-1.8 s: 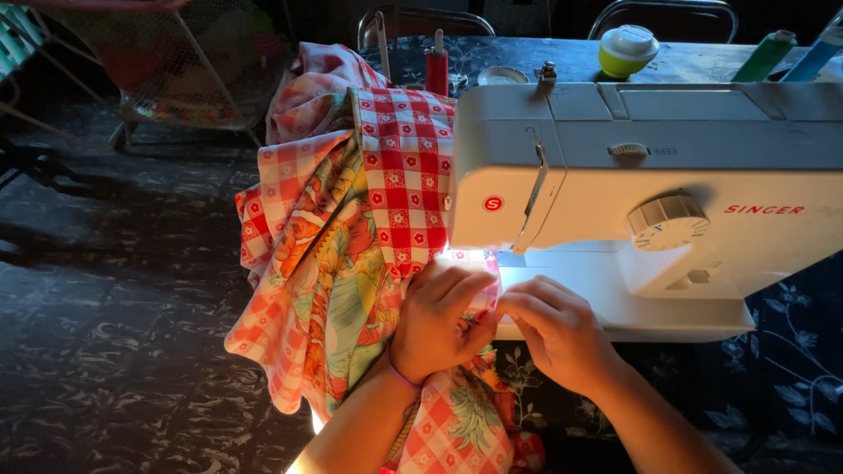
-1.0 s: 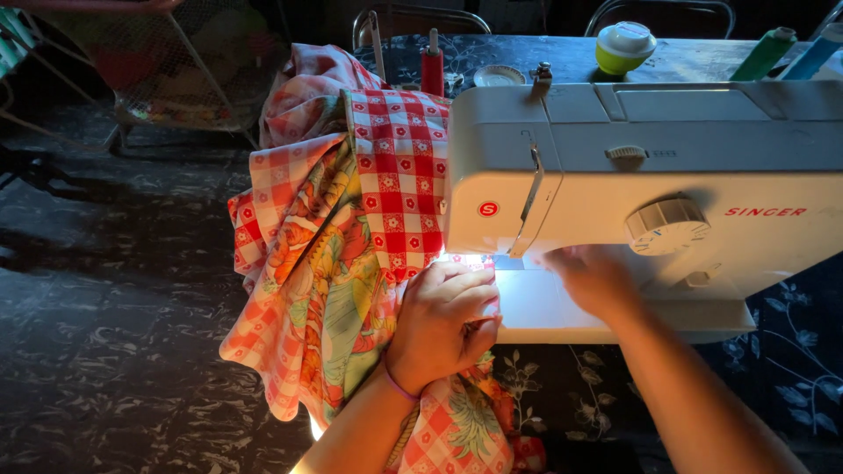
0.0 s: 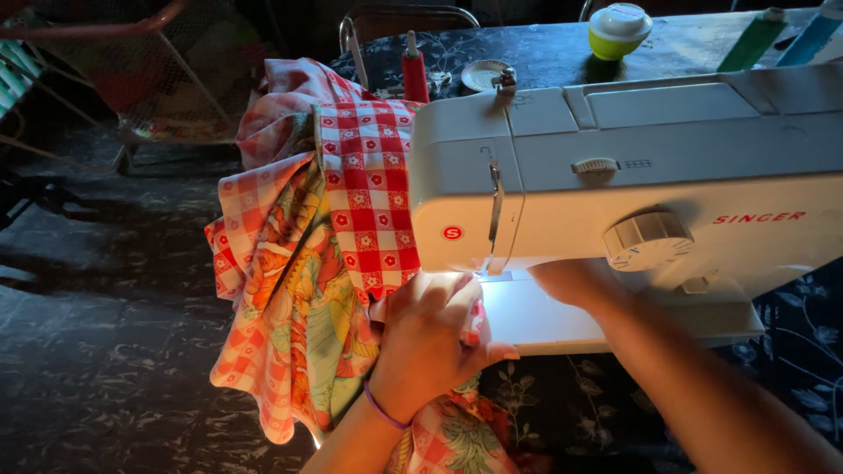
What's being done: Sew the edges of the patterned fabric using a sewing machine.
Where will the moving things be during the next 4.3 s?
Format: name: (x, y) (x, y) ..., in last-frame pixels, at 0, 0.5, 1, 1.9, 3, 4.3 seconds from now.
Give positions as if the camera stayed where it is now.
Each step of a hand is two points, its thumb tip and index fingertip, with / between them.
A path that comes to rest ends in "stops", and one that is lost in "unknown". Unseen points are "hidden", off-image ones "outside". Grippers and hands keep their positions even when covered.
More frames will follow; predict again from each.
left hand: (514, 353)/(475, 283) (513, 346)/(475, 279) (514, 341)/(473, 279) (515, 356)/(472, 301) (507, 347)/(469, 292) (513, 337)/(472, 286)
right hand: (509, 273)/(536, 278) (535, 270)/(549, 267) (523, 267)/(524, 253) (611, 312)/(712, 315) (580, 247)/(670, 227) (581, 247)/(673, 224)

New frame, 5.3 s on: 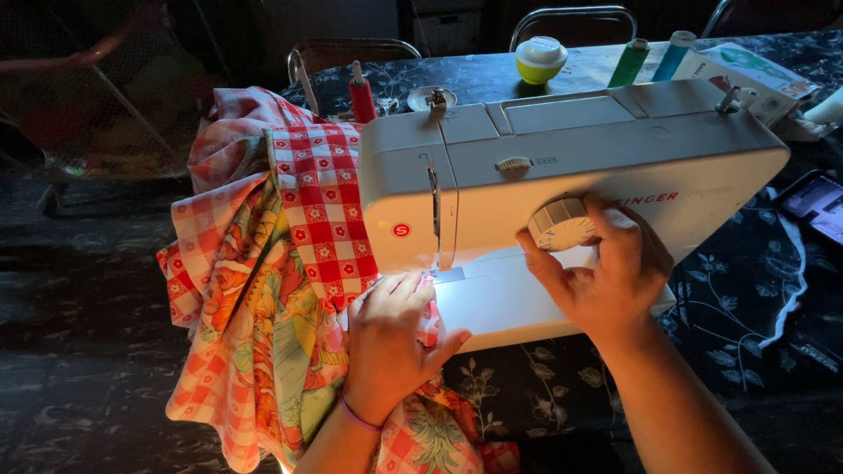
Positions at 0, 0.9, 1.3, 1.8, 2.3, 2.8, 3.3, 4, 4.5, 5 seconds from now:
right hand: (522, 241)/(592, 209) (522, 241)/(591, 211) (522, 239)/(591, 207) (521, 241)/(588, 205) (521, 236)/(582, 203) (525, 240)/(577, 199) (527, 261)/(578, 195) (600, 334)/(618, 290) (555, 345)/(560, 314) (573, 381)/(569, 371)

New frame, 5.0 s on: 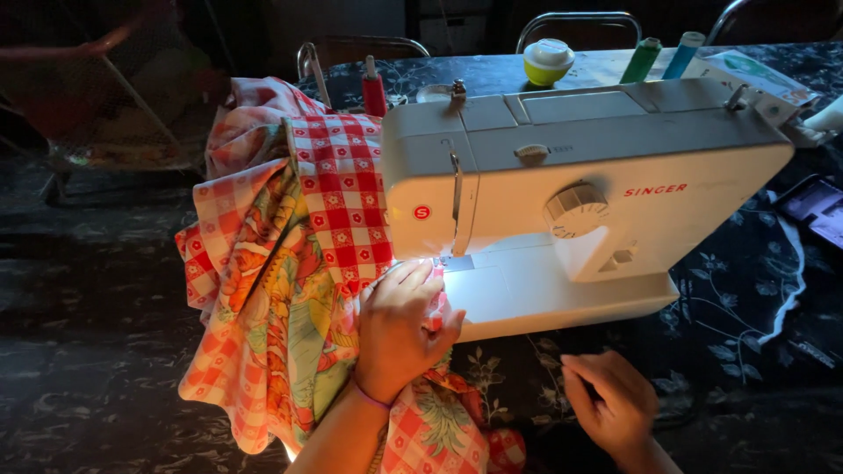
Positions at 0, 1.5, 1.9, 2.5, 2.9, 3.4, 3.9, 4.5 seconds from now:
red gingham and fruit-print fabric: (323, 265) (339, 252) (350, 254) (334, 254) (325, 259) (321, 257) (325, 259) (312, 262)
left hand: (459, 310)/(441, 284) (467, 301)/(453, 281) (475, 303)/(459, 279) (430, 280)/(438, 267) (425, 284)/(422, 297) (427, 291)/(427, 286) (420, 294)/(421, 290) (419, 305)/(435, 276)

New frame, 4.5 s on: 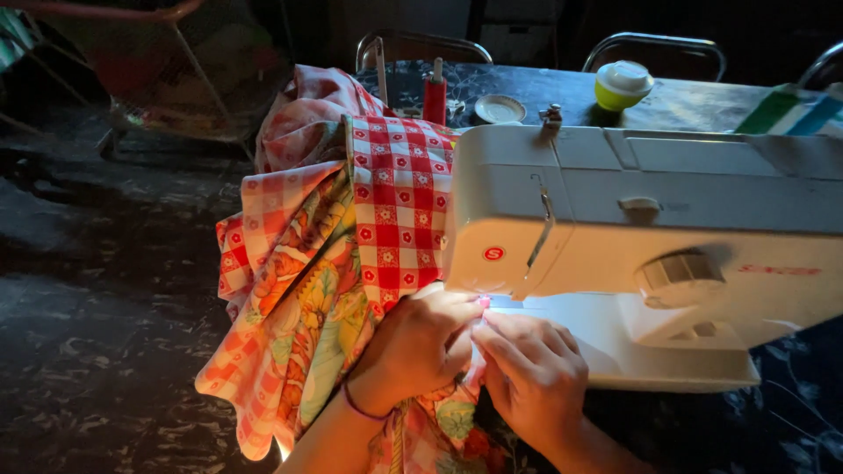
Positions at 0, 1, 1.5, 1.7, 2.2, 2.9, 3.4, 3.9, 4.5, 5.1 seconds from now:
left hand: (464, 336)/(485, 306) (466, 337)/(477, 302) (467, 337)/(481, 298) (468, 334)/(482, 299) (469, 331)/(480, 302) (469, 332)/(476, 300) (466, 325)/(462, 313) (462, 327)/(448, 330) (463, 327)/(453, 320) (470, 336)/(448, 316)

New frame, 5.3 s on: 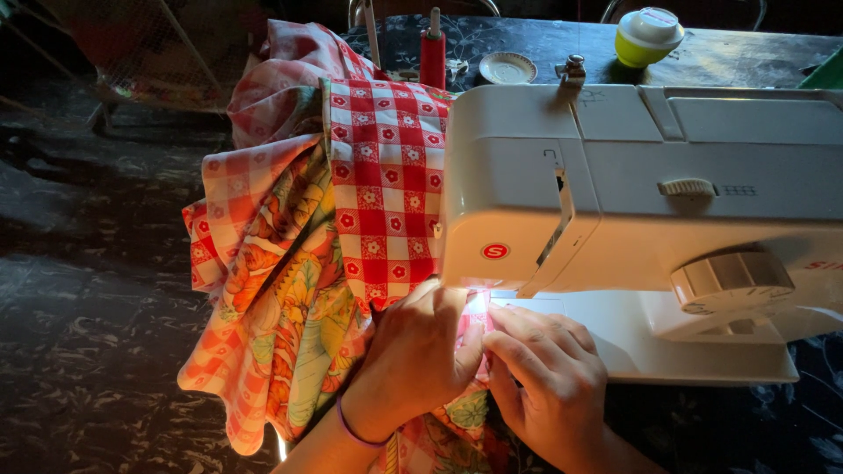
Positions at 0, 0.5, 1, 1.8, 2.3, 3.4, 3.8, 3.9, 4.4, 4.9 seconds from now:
left hand: (484, 333)/(453, 319) (472, 324)/(460, 319) (473, 338)/(478, 314) (463, 328)/(472, 320) (468, 324)/(468, 327) (480, 349)/(495, 324) (467, 338)/(482, 311) (465, 336)/(481, 310) (466, 336)/(483, 307) (471, 337)/(483, 303)
right hand: (493, 348)/(488, 340) (486, 363)/(483, 346) (491, 375)/(473, 359) (492, 372)/(482, 364) (494, 372)/(480, 362) (496, 382)/(478, 360) (495, 390)/(483, 366) (494, 389)/(483, 366) (495, 390)/(483, 364) (505, 383)/(486, 362)

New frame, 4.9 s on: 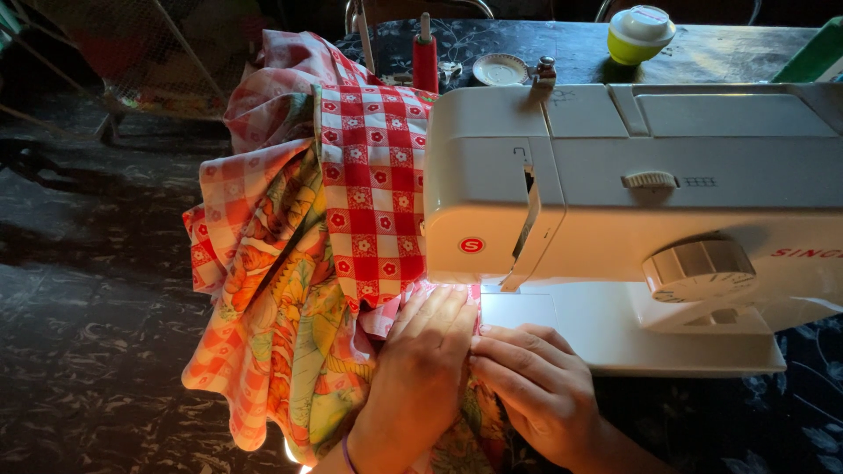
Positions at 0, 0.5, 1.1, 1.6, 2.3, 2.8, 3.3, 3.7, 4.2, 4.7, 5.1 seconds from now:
left hand: (460, 337)/(472, 302) (465, 336)/(469, 300) (470, 338)/(467, 296) (469, 337)/(467, 295) (470, 336)/(465, 295) (471, 335)/(464, 293) (467, 329)/(465, 289) (466, 328)/(464, 290) (465, 325)/(464, 288) (463, 323)/(464, 311) (455, 319)/(453, 331)
right hand: (491, 381)/(474, 361) (491, 376)/(476, 359) (495, 375)/(479, 350) (494, 371)/(478, 347) (493, 367)/(477, 345) (494, 367)/(480, 343) (497, 361)/(480, 339) (497, 356)/(481, 338) (496, 349)/(480, 336) (496, 349)/(478, 343) (481, 359)/(478, 352)

